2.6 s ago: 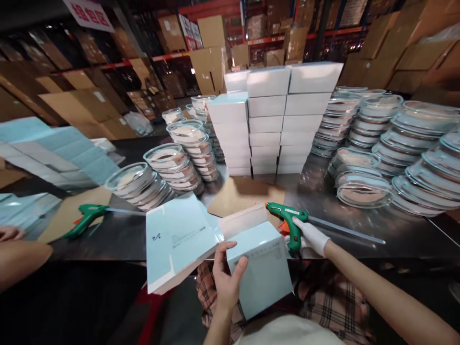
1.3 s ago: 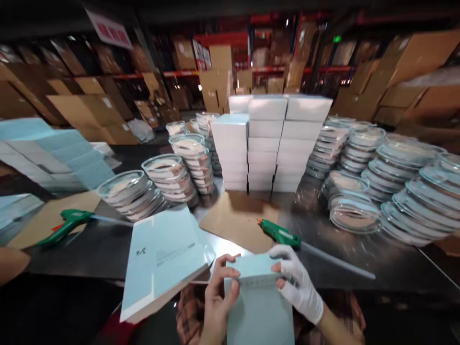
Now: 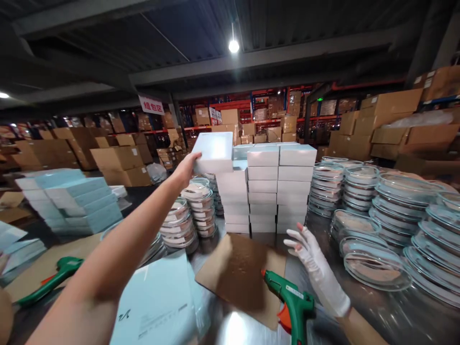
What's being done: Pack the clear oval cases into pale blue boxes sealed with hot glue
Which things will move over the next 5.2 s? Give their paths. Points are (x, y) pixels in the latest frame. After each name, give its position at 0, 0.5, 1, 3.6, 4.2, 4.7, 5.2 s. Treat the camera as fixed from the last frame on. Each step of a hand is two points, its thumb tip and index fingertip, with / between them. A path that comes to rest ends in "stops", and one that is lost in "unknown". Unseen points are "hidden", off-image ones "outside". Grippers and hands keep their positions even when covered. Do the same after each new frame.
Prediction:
green hot glue gun: (293, 300) (293, 300) (293, 300) (293, 300) (293, 300) (293, 300) (281, 293)
pale blue box: (213, 152) (230, 159) (233, 159) hidden hidden (238, 154) (238, 154)
stack of sealed pale blue boxes: (264, 190) (264, 190) (264, 190) (262, 178) (254, 176) (263, 176) (263, 176)
left hand: (201, 157)/(203, 158) (214, 148)/(217, 160) (219, 146)/(216, 160) unknown
right hand: (298, 241)/(296, 224) (321, 227)/(319, 221) (294, 221)/(294, 213) (290, 200)/(294, 201) (292, 195)/(298, 201) (324, 209)/(320, 208) (278, 321)/(290, 307)

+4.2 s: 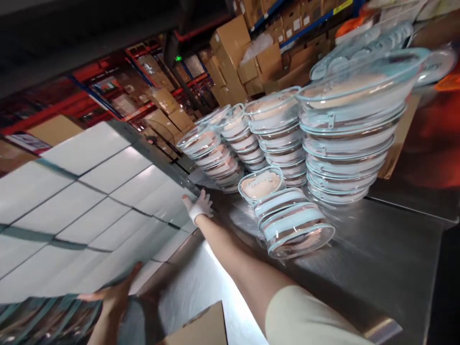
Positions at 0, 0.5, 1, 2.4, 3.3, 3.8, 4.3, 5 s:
stack of sealed pale blue boxes: (93, 220) (54, 239) stops
right hand: (182, 196)/(201, 191) (152, 263)/(165, 246) outside outside unknown

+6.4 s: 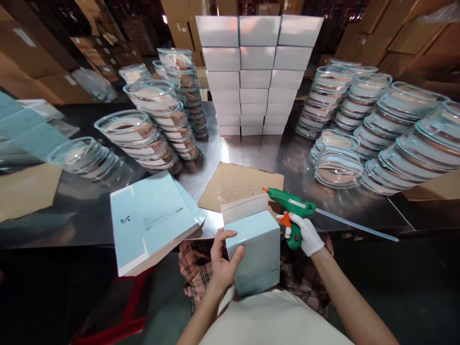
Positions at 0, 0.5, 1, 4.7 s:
green hot glue gun: (293, 208) (281, 199) stops
pale blue box: (254, 251) (263, 256) (260, 265) (245, 225)
left hand: (240, 246)/(235, 237) (247, 251)/(241, 240) (240, 248)/(241, 245) (228, 247)/(226, 228)
right hand: (288, 213)/(281, 220) (270, 220)/(265, 213) (274, 254)/(261, 239) (267, 207)/(275, 197)

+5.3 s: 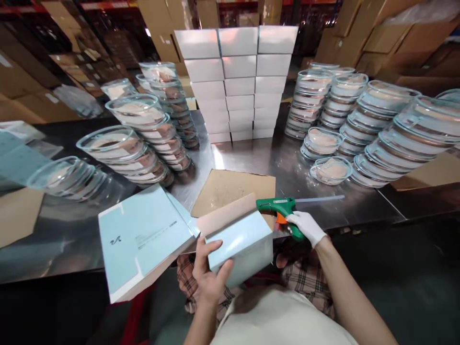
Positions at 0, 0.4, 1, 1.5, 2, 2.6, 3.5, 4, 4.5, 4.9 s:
green hot glue gun: (280, 209) (301, 221) (290, 211) (284, 206) (274, 206) stops
pale blue box: (240, 244) (252, 251) (253, 253) (246, 253) (255, 260) (250, 262) (270, 162) (271, 149) (270, 154) (270, 154)
pale blue box: (142, 238) (142, 238) (142, 238) (142, 238) (142, 238) (142, 238) (142, 238) (148, 226) (223, 244) (234, 280)
left hand: (228, 255)/(219, 244) (242, 241)/(235, 234) (245, 241)/(239, 234) (231, 245)/(225, 238) (238, 247)/(231, 238) (232, 246)/(234, 245) (198, 238)/(155, 225) (110, 227)/(63, 244) (204, 249)/(200, 239) (221, 271)/(227, 259)
right hand: (283, 218)/(287, 221) (284, 234)/(282, 228) unknown

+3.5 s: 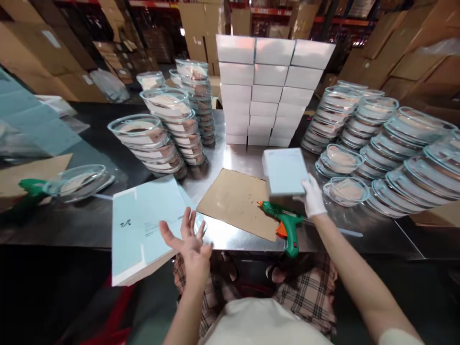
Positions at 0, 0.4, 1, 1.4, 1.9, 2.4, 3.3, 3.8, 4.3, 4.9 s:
green hot glue gun: (285, 221) (285, 221) (285, 221) (285, 221) (285, 221) (285, 221) (293, 214) (299, 227) (305, 242) (282, 217)
pale blue box: (285, 172) (287, 159) (287, 164) stops
pale blue box: (149, 225) (157, 216) (231, 248) (234, 288) (236, 259) (261, 257) (248, 275) (262, 276) (255, 268) (252, 273)
left hand: (210, 238)/(168, 218) (124, 211)/(79, 220) (213, 251)/(209, 240) (223, 276)/(231, 264) (228, 279)/(214, 251) (237, 279)/(238, 265) (240, 255)/(232, 247) (258, 250)/(250, 241) (246, 251)/(238, 243) (237, 255)/(230, 247)
right hand: (301, 179)/(303, 173) (293, 157)/(296, 157) (262, 214)/(254, 203) (265, 285)/(257, 288) (290, 285)/(281, 246) (284, 264)/(278, 248) (293, 224)/(295, 227) unknown

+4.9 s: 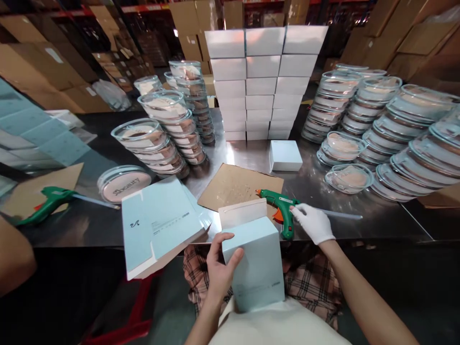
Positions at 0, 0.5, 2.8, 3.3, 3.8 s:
pale blue box: (255, 262) (263, 267) (242, 226) (254, 226) (254, 229)
clear oval case with blue trim: (349, 178) (349, 178) (340, 179) (284, 205) (252, 234)
left hand: (239, 245)/(232, 238) (240, 246)/(227, 228) (240, 247)/(214, 216) (242, 252)/(239, 210) unknown
right hand: (284, 207)/(287, 212) (296, 259)/(270, 234) (338, 201)/(344, 167) (294, 216)/(272, 234) (284, 253)/(273, 220)

